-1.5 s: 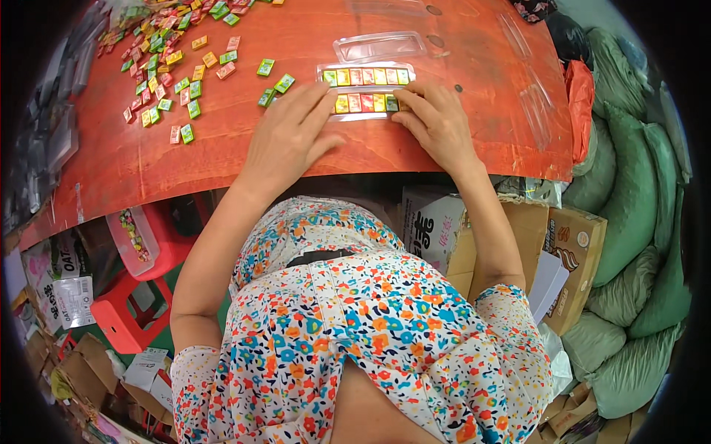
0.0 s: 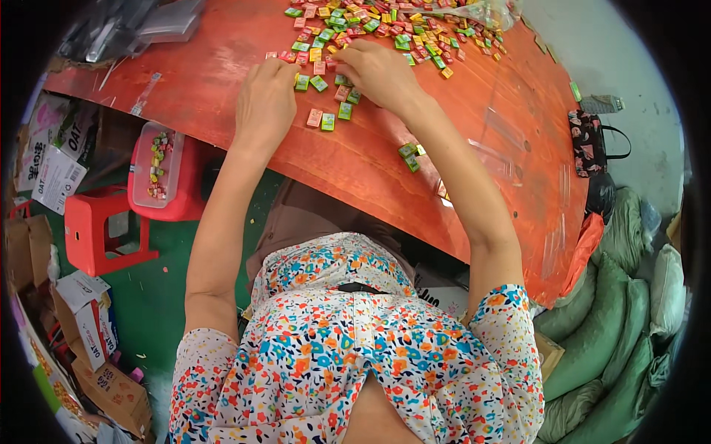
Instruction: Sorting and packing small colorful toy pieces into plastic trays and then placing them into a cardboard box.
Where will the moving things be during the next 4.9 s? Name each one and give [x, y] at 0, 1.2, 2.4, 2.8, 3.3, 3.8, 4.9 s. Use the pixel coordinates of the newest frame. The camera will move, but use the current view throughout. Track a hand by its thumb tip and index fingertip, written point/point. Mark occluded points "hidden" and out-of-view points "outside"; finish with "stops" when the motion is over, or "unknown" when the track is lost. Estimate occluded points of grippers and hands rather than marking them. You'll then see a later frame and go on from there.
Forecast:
row of colorful toy pieces: hidden hidden [331, 142] [334, 144] [340, 145] [351, 142] [338, 147]
left hand: [288, 79]/[294, 69] [322, 129]/[321, 112] [313, 111]/[314, 97] [304, 157]/[294, 138] [365, 154]/[358, 133] [368, 152]/[362, 127] [318, 162]/[308, 128]
right hand: [340, 67]/[340, 57] [356, 119]/[351, 102] [376, 129]/[367, 112] [385, 113]/[384, 98] [385, 109]/[389, 98] [384, 140]/[382, 117] [394, 130]/[398, 109]

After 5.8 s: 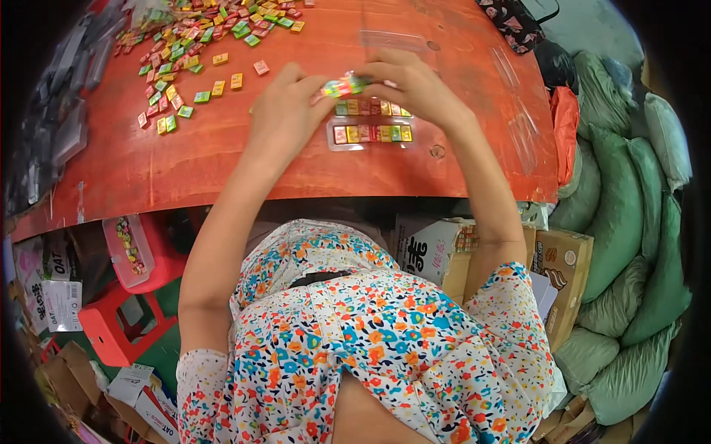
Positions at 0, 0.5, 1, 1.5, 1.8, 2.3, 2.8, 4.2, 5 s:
clear plastic tray of toy pieces: [371, 134] [371, 134] [371, 134] [374, 137] [375, 140] [424, 136] stops
clear plastic tray: [381, 80] [376, 81] [377, 84] [377, 87] [375, 92] [417, 98] stops
clear plastic tray: [393, 42] [393, 42] [393, 42] [393, 42] [393, 42] [389, 43] [325, 80] [346, 77] [346, 77]
row of colorful toy pieces: [342, 87] [378, 80] [375, 83] [374, 87] [374, 92] [417, 98] stops
left hand: [329, 99]/[322, 84] [360, 99]/[354, 79] [386, 131]/[373, 73] [383, 130]/[365, 73] [385, 146]/[369, 90] [397, 149]/[380, 96] [307, 154]/[291, 111] [173, 138]/[167, 119] [218, 108]/[198, 97]
right hand: [366, 91]/[357, 72] [406, 83]/[401, 64] [386, 113]/[380, 76] [387, 110]/[385, 75] [386, 123]/[387, 87] [402, 65]/[402, 42] [334, 86]/[335, 61] [213, 86]/[209, 73] [218, 70]/[205, 56]

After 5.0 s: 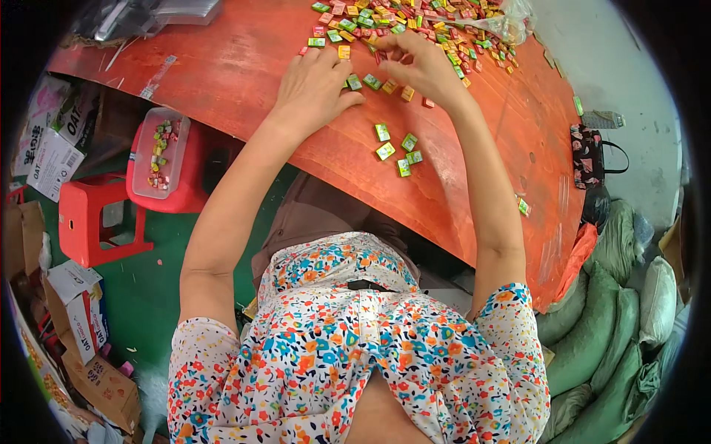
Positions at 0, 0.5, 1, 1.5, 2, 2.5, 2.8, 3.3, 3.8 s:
row of colorful toy pieces: [338, 82] [340, 83] [344, 84] [345, 85] [345, 85] [344, 86] [344, 85] [349, 88] [470, 137]
left hand: [355, 93]/[345, 71] [332, 94]/[331, 74] [337, 95]/[334, 69] [334, 95]/[327, 65] [303, 95]/[298, 82] [310, 102]/[302, 78] [323, 105]/[319, 73] [338, 100]/[333, 82] [461, 132]/[465, 115]
right hand: [381, 64]/[375, 42] [352, 85]/[344, 66] [373, 88]/[364, 67] [382, 87]/[385, 65] [390, 89]/[388, 74] [385, 92]/[379, 70] [368, 97]/[361, 73] [361, 96]/[357, 77] [470, 148]/[479, 139]

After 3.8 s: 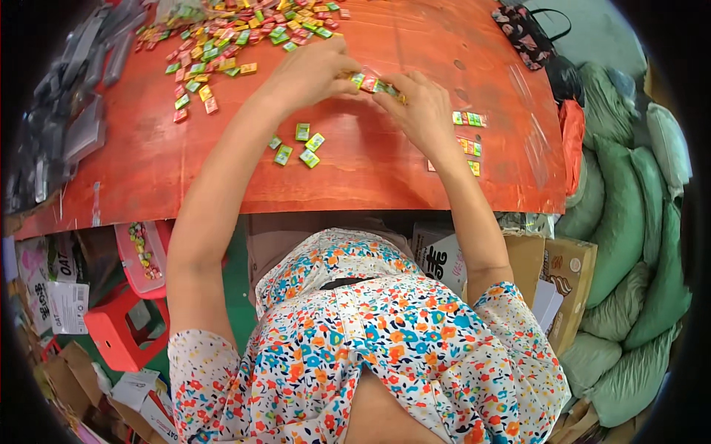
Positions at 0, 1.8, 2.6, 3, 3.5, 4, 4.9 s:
clear plastic tray of toy pieces: [458, 168] [458, 168] [458, 168] [458, 168] [465, 167] [501, 205] [432, 287]
clear plastic tray of toy pieces: [463, 147] [463, 147] [463, 147] [453, 143] [465, 162] [501, 200] [433, 287]
clear plastic tray: [468, 119] [468, 119] [444, 104] [431, 132] [433, 151] [461, 174] [427, 285]
clear plastic tray: hidden [383, 87] [447, 99] [432, 129] [433, 148] [459, 170] [430, 286]
row of colorful toy pieces: [369, 84] [375, 86] [440, 96] [424, 127] [420, 145] [441, 162] [427, 285]
left hand: [354, 86]/[352, 67] [343, 80]/[326, 69] [420, 97]/[404, 79] [403, 124]/[384, 104] [396, 136]/[379, 121] [422, 149]/[411, 145] [445, 204]/[471, 182]
right hand: [374, 94]/[380, 79] [407, 83]/[416, 67] [467, 100]/[469, 91] [448, 133]/[461, 116] [448, 149]/[455, 136] [463, 177]/[455, 168] [432, 291]/[432, 288]

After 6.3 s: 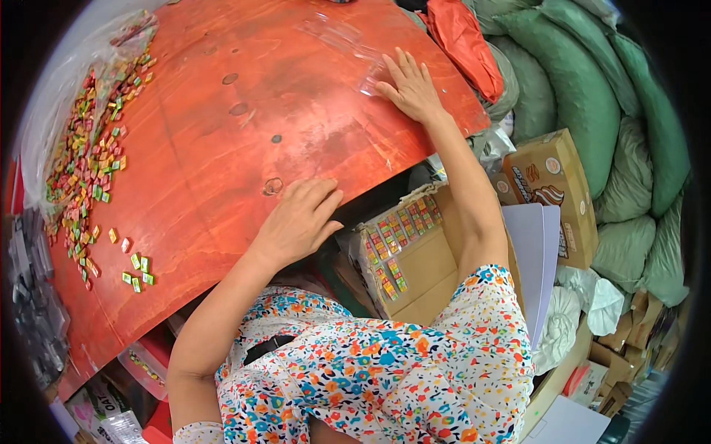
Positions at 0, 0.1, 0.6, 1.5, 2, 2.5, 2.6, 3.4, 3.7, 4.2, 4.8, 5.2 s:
clear plastic tray: [378, 80] [382, 70] [229, 161] [173, 205] [136, 262] [123, 328] stops
clear plastic tray: [339, 37] [339, 37] [214, 119] [184, 132] [144, 176] [114, 213] stops
left hand: [336, 226]/[338, 194] [340, 228]/[341, 193] [317, 241]/[317, 215] [254, 204]/[231, 172] [226, 221]/[187, 189] [130, 251]/[95, 245] [122, 239]/[90, 233] [119, 290]/[103, 278] [126, 282]/[120, 274] [139, 275]/[128, 273] [137, 281]/[128, 274] [137, 283]/[128, 278]
right hand: [380, 84]/[390, 54] [371, 89]/[378, 59] [227, 117]/[229, 93] [209, 124]/[211, 117] [187, 117]/[183, 111] [144, 154]/[140, 124] [116, 170]/[110, 147] [129, 237]/[115, 219] [134, 237]/[127, 235] [139, 247]/[129, 242] [124, 226]/[123, 216] [126, 244]/[121, 242]

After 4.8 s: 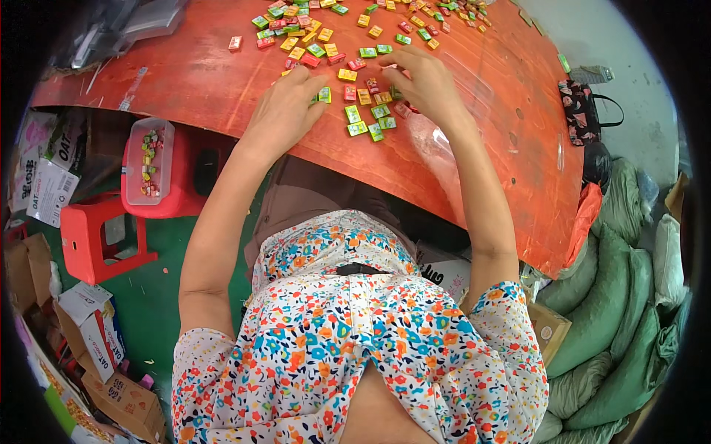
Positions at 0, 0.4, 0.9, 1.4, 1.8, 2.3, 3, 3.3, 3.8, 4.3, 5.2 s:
yellow toy piece: [348, 74] [345, 75] [353, 72] [381, 85] hidden hidden hidden hidden hidden hidden hidden
left hand: [321, 103]/[320, 87] [318, 103]/[312, 89] [332, 99]/[331, 82] [345, 100]/[349, 78] [344, 105]/[346, 88] [363, 80]/[370, 72] [371, 81]/[369, 77] [371, 67]/[374, 62] [376, 91]/[377, 82] [348, 73]/[338, 69] [333, 104]/[324, 91]
right hand: [383, 68]/[384, 60] [357, 74]/[348, 64] [359, 75]/[350, 62] [388, 88]/[386, 74] [403, 101]/[400, 85] [400, 104]/[397, 85] [403, 92]/[402, 78] [402, 92]/[400, 76] [411, 116]/[407, 97] [397, 108]/[398, 92] [395, 97]/[394, 83]

